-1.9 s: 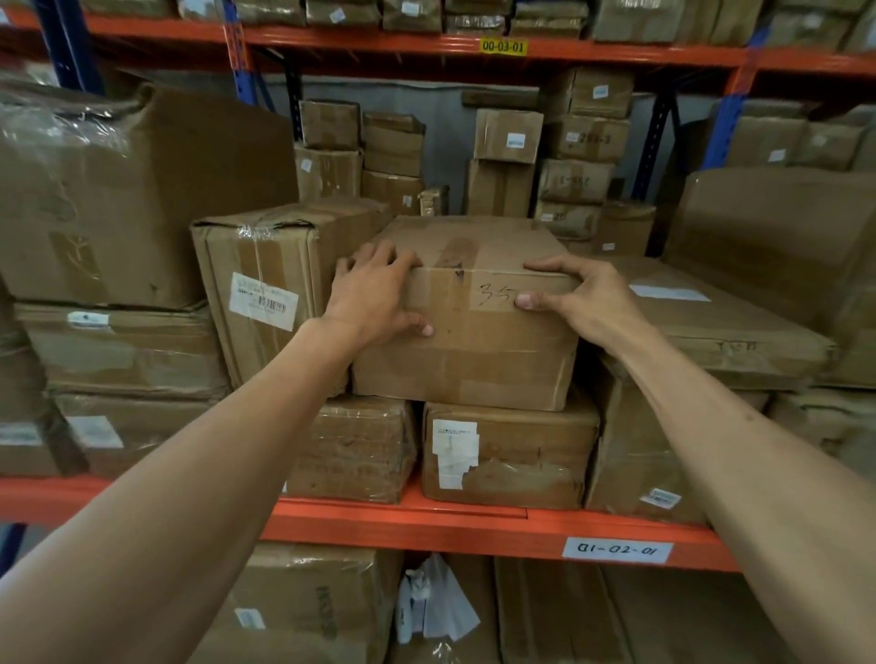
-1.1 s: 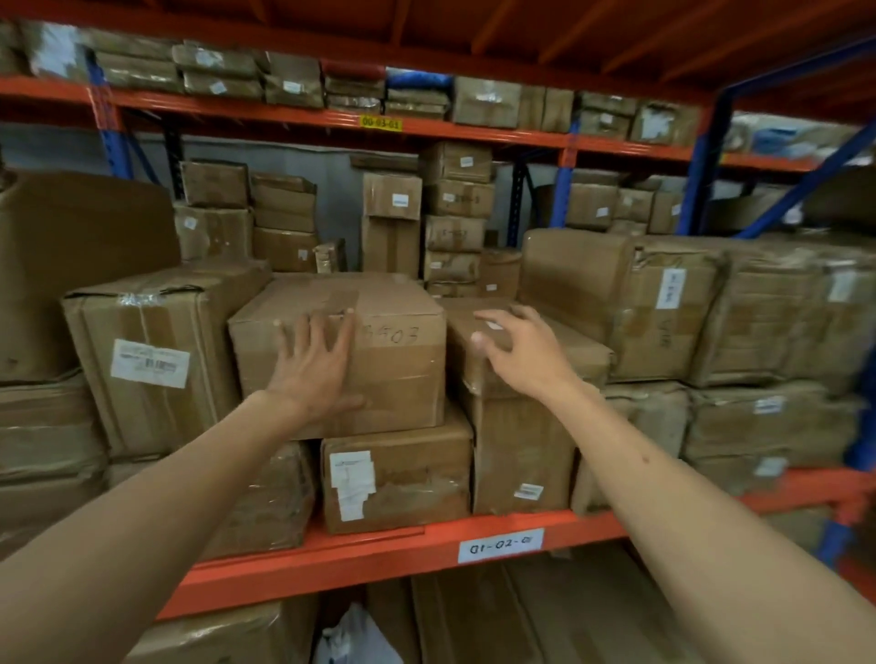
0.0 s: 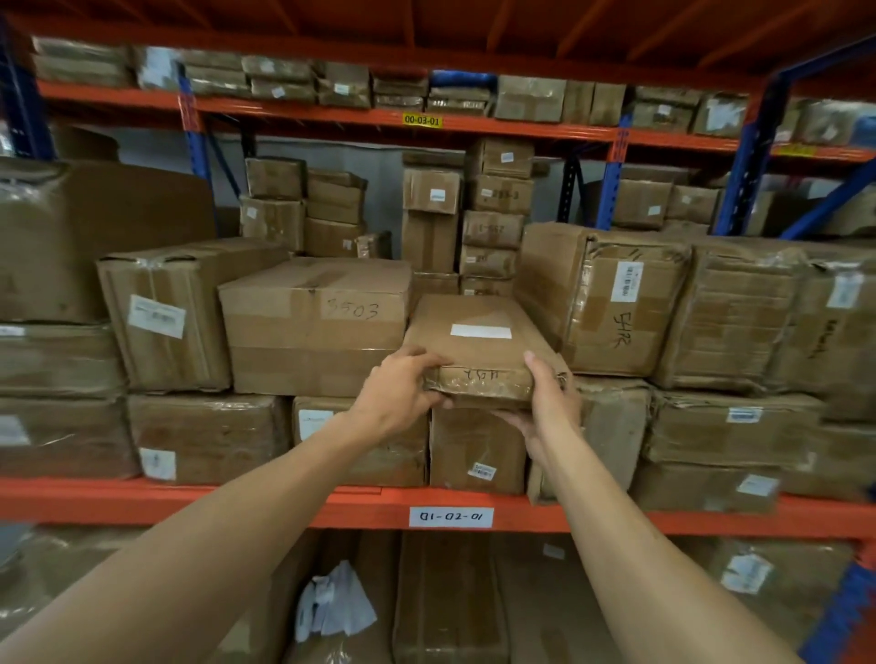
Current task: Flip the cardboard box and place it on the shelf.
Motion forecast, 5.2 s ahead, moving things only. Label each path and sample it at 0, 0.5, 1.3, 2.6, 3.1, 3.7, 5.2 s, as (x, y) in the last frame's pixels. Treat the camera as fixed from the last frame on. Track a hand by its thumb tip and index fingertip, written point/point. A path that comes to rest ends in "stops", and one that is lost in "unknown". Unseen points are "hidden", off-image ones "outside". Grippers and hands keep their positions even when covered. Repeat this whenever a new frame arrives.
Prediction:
flat cardboard box: (479, 349) (458, 306) (364, 233) (333, 214) (289, 263) (299, 263) (312, 262)
left hand: (454, 404)/(450, 360) (437, 344)/(426, 324) (379, 274)/(346, 254) (282, 219)/(276, 197) (240, 266)/(237, 251) (240, 272)/(238, 255) (585, 277)/(586, 227)
right hand: (522, 354)/(545, 359) (481, 249)/(521, 223) (333, 167)/(346, 126) (350, 227)/(363, 202) (301, 259)/(308, 245) (315, 271)/(314, 245) (624, 314)/(674, 277)

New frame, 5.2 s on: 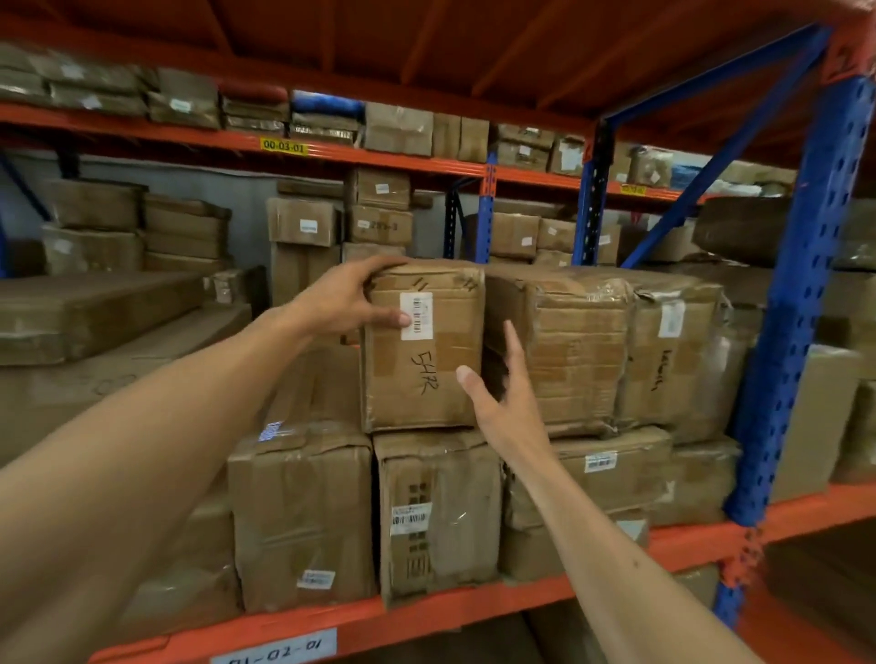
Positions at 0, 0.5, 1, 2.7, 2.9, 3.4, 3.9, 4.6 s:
cardboard box marked 5472 with barcode label: (422, 345) (434, 347) (439, 395) (432, 355) (370, 334) (282, 389) (292, 368) (301, 372)
left hand: (411, 321)/(411, 260) (425, 336)/(421, 269) (426, 362)/(426, 280) (328, 402)/(486, 289) (282, 411)/(356, 241) (205, 490)/(214, 338) (233, 436)/(235, 327) (219, 433)/(245, 324)
right hand: (457, 364)/(510, 316) (421, 398)/(468, 318) (430, 465)/(505, 357) (377, 494)/(502, 378) (379, 471)/(431, 313) (354, 467)/(304, 365) (339, 417)/(307, 348) (341, 424)/(327, 352)

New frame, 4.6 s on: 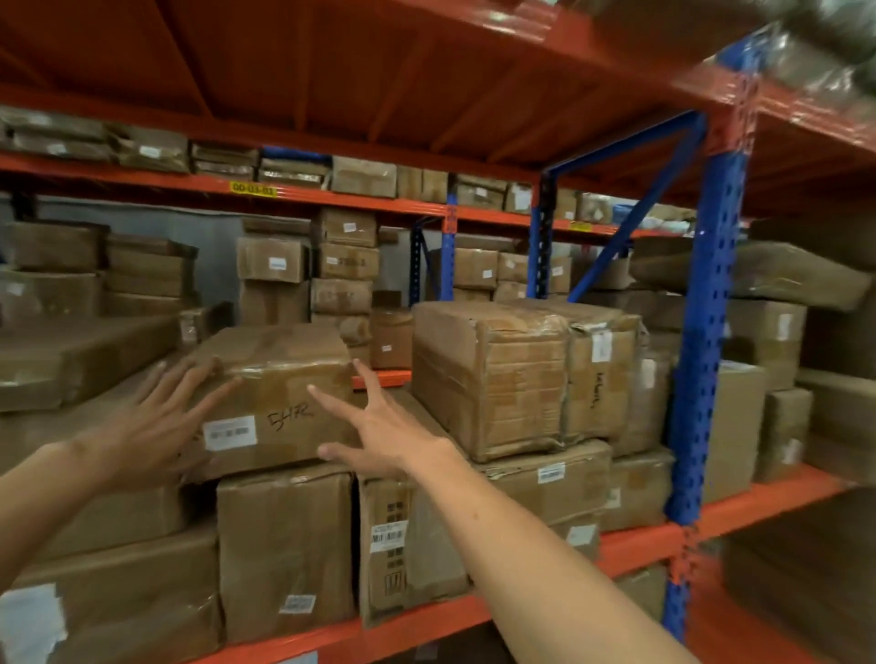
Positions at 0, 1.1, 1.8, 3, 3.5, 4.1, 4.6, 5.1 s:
creased cardboard box with faint writing: (493, 376) (515, 380) (497, 379) (560, 421) (558, 419) (520, 375) (449, 415) (432, 402)
left hand: (210, 466)/(235, 364) (514, 394)/(503, 321) (485, 386)/(484, 317) (555, 456)/(565, 340) (525, 429)/(618, 351) (501, 384)/(525, 275) (443, 468)/(404, 383) (421, 450)/(416, 356)
right hand: (325, 449)/(311, 386) (546, 393)/(569, 352) (524, 387)/(551, 347) (566, 484)/(637, 423) (514, 501)/(618, 460) (516, 458)/(576, 372) (505, 455)/(479, 387) (483, 437)/(457, 376)

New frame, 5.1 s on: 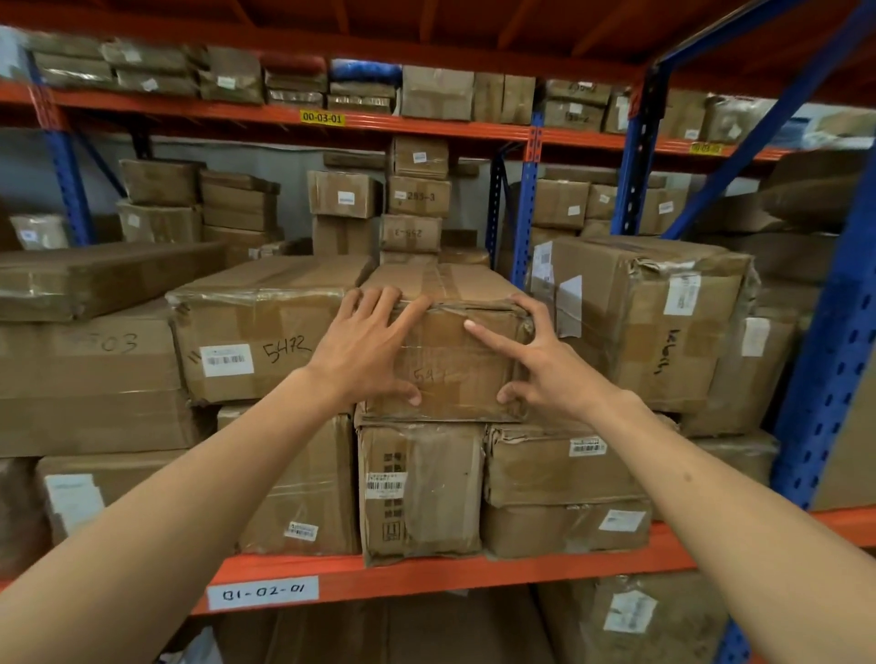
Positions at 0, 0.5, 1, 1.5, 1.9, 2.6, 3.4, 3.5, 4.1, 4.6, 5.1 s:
cardboard box marked lebih: (657, 326) (657, 326) (657, 326) (657, 326) (676, 330) (652, 307) (707, 381) (685, 385) (673, 385) (623, 357) (607, 351)
left hand: (423, 402)/(425, 294) (425, 404)/(424, 299) (434, 393)/(430, 289) (625, 375)/(625, 259) (676, 344)/(691, 246) (650, 309)/(619, 234) (723, 421)/(620, 375) (709, 428)/(598, 386) (661, 437)/(648, 343) (622, 401)/(637, 320) (618, 396)/(622, 317)
right hand: (501, 395)/(466, 321) (510, 394)/(471, 324) (510, 417)/(491, 335) (705, 398)/(792, 353) (673, 398)/(741, 345) (656, 374)/(719, 289) (794, 425)/(774, 325) (776, 430)/(750, 343) (731, 425)/(732, 355) (667, 388)/(663, 330) (649, 383)/(646, 328)

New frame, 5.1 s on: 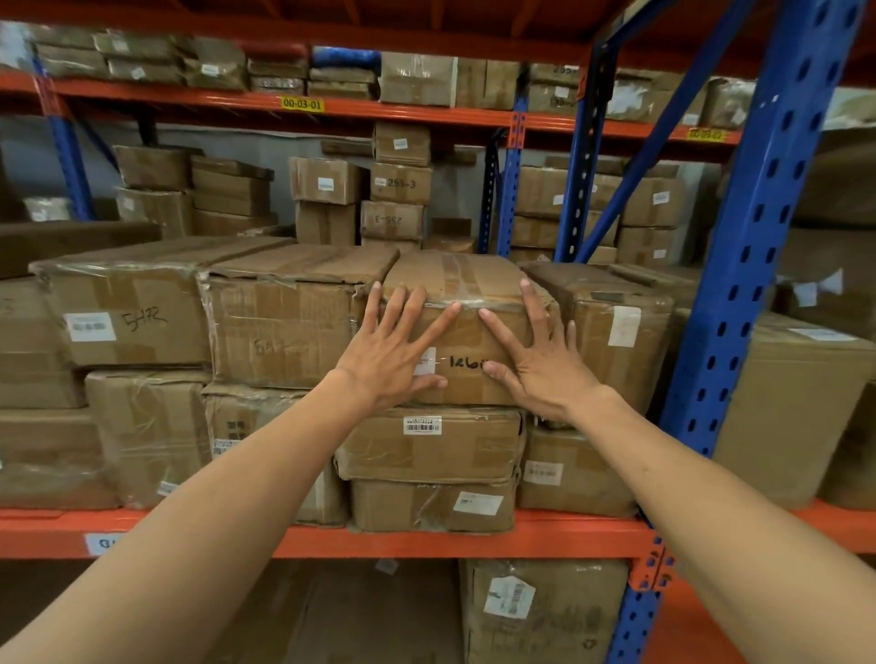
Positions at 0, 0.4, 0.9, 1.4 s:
left hand: (448, 377)/(451, 298) (484, 361)/(479, 280) (651, 365)/(608, 263) (617, 366)/(601, 279)
right hand: (486, 366)/(482, 311) (553, 384)/(561, 328) (674, 337)/(686, 312) (632, 335)/(666, 295)

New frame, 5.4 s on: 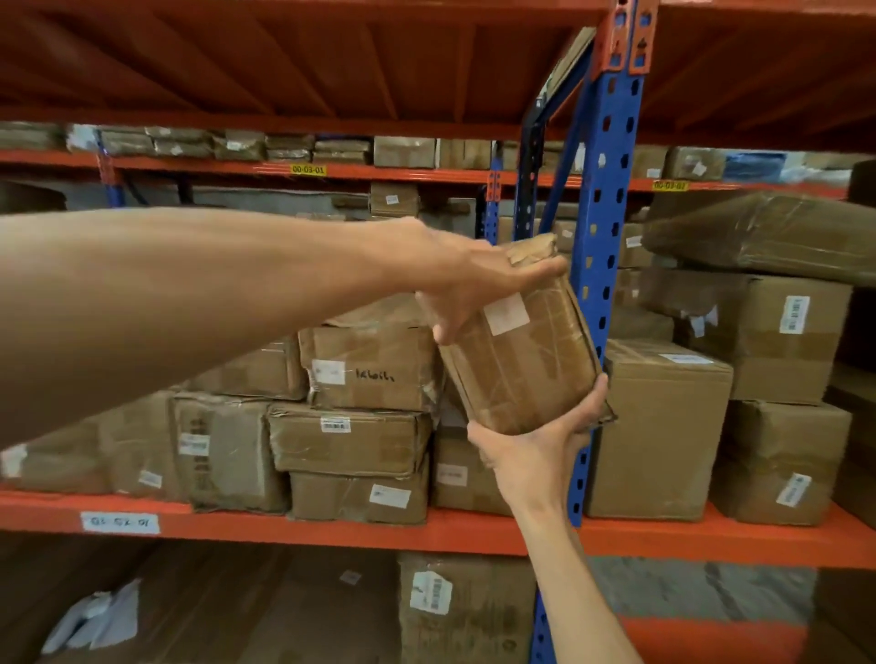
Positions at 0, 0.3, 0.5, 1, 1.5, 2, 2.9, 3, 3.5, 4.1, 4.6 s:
small taped cardboard box with white sticker: (520, 340) (492, 247) (452, 284) (441, 304) (429, 309) (506, 308) (511, 274) (508, 276) (506, 342) (502, 367) (497, 390)
right hand: (471, 423)/(605, 370) (474, 354)/(582, 236) (484, 369)/(515, 226) (452, 320)/(537, 284) (448, 340)/(516, 254) (531, 326)/(571, 259) (544, 267)/(558, 209) (538, 265)/(549, 204) (535, 345)/(562, 293) (502, 391)/(521, 342) (498, 415)/(516, 374)

